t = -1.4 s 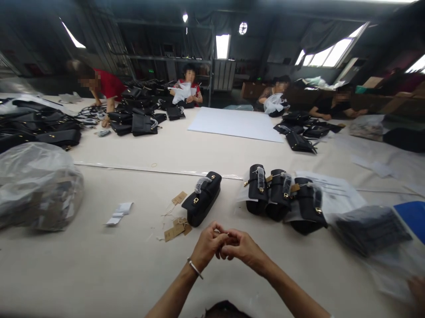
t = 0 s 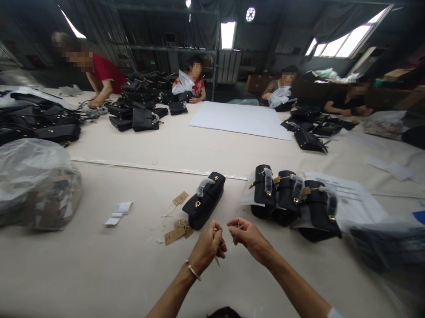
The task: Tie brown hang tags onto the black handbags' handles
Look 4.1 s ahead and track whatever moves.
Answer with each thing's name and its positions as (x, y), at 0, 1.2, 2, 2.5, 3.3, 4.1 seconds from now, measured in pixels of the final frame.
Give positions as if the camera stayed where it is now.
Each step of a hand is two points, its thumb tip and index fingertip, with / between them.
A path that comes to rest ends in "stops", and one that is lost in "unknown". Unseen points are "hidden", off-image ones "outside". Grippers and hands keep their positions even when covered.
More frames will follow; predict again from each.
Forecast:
brown hang tag with string: (217, 258) hidden (223, 184) (215, 175) (208, 172) (210, 171)
left hand: (224, 228)/(222, 234) (207, 186)/(208, 188) (207, 165)/(205, 171) (210, 166)/(212, 166) (208, 166)/(211, 164) (201, 164)/(201, 161)
right hand: (229, 229)/(228, 227) (209, 189)/(206, 189) (221, 181)/(216, 180) (213, 171)/(217, 180) (218, 167)/(218, 168) (207, 179)/(213, 183)

